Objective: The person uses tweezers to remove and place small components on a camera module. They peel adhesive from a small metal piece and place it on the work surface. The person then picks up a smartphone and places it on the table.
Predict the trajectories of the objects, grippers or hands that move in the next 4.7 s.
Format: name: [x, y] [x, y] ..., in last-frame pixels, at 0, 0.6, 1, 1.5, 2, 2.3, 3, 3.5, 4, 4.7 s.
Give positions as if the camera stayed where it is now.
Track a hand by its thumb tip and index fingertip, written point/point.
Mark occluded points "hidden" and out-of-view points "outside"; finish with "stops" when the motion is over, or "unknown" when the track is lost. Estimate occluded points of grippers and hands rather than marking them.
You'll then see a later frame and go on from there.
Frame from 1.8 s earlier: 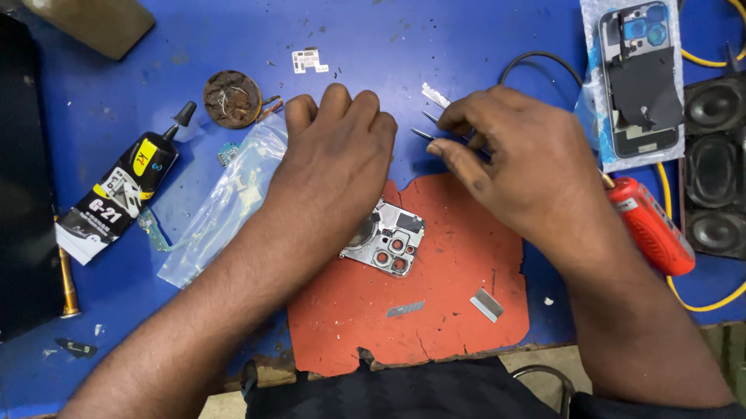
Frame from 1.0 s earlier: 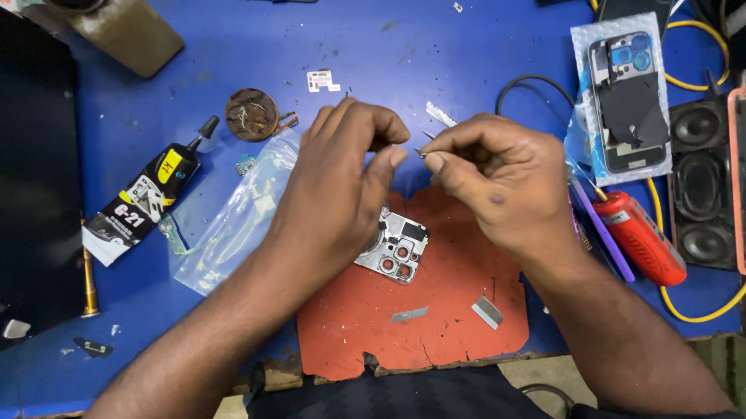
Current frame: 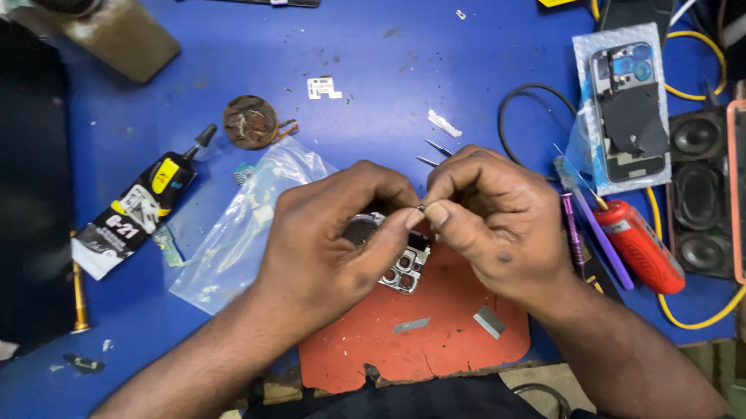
tiny metal piece: [421, 208] [415, 220] [414, 199] [420, 207] [421, 218] [418, 215] [432, 227] [431, 249] [432, 243] [433, 229]
left hand: [413, 213]/[405, 201] [401, 227]/[399, 214] [403, 207]/[395, 202] [406, 214]/[408, 206] [411, 227]/[407, 230] [408, 221]/[401, 221] [417, 233]/[419, 212] [410, 252]/[420, 241] [411, 242]/[421, 227] [410, 254]/[406, 243]
right hand: [436, 209]/[435, 205] [430, 211]/[419, 218] [443, 196]/[423, 190] [439, 204]/[434, 207] [433, 216]/[430, 219] [432, 213]/[425, 216] [445, 228]/[448, 225] [443, 252]/[442, 238] [441, 245]/[448, 231] [445, 231]/[455, 216]

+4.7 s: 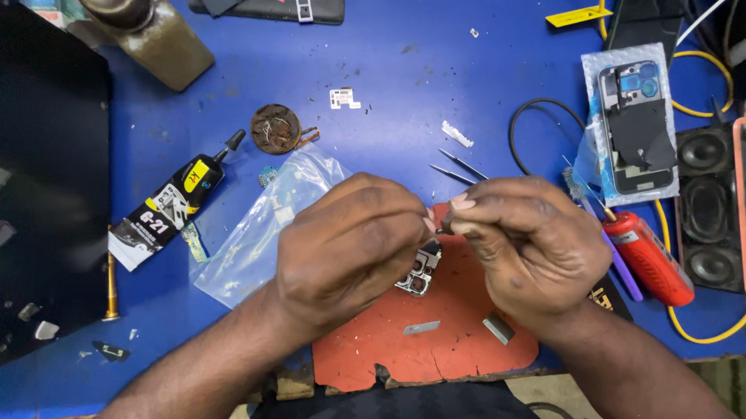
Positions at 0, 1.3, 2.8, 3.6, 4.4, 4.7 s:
tiny metal piece: [446, 223] [419, 149] [412, 143] stops
silver phone plate with camera rings and round disc: [402, 263] [402, 263] [402, 263] [402, 263] [375, 246] [271, 269]
black smartphone body with blue camera film: [636, 127] [636, 127] [636, 127] [643, 62] [634, 97] [629, 102]
left hand: [422, 238]/[417, 223] [295, 114]/[295, 119] [242, 299]/[236, 283] [340, 312]/[344, 261] [378, 270]/[397, 182] [298, 292]/[255, 214]
right hand: [457, 220]/[467, 205] [445, 171]/[425, 151] [656, 85]/[711, 29] [637, 103]/[703, 26] [619, 129]/[684, 63] [530, 242]/[528, 226]

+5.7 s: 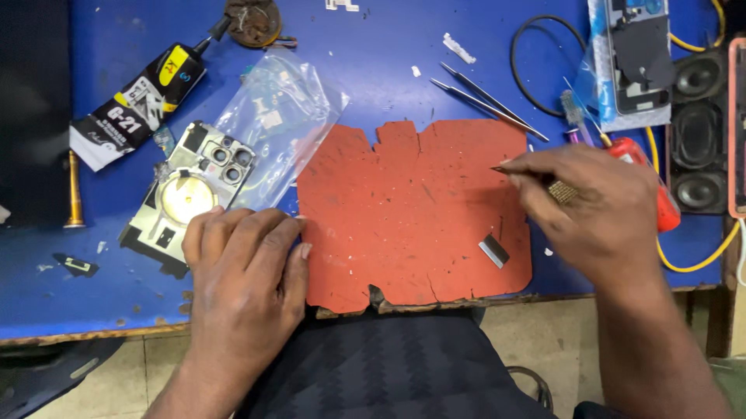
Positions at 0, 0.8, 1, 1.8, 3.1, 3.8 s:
narrow knife blade: [504, 170] hidden hidden hidden hidden [538, 216]
wide razor blade: [494, 250] [483, 260] [497, 271] stops
small brass-bristled brush: [562, 191] hidden hidden hidden hidden [660, 152]
left hand: [301, 247]/[297, 221] [279, 250]/[293, 221] [267, 250]/[285, 213] [253, 239]/[271, 198] [254, 231]/[275, 207] [281, 223]/[285, 200]
right hand: [517, 177]/[513, 158] [512, 229]/[475, 216] [410, 216]/[387, 202] [333, 267]/[312, 261] [385, 260]/[375, 250] [624, 135]/[627, 120]

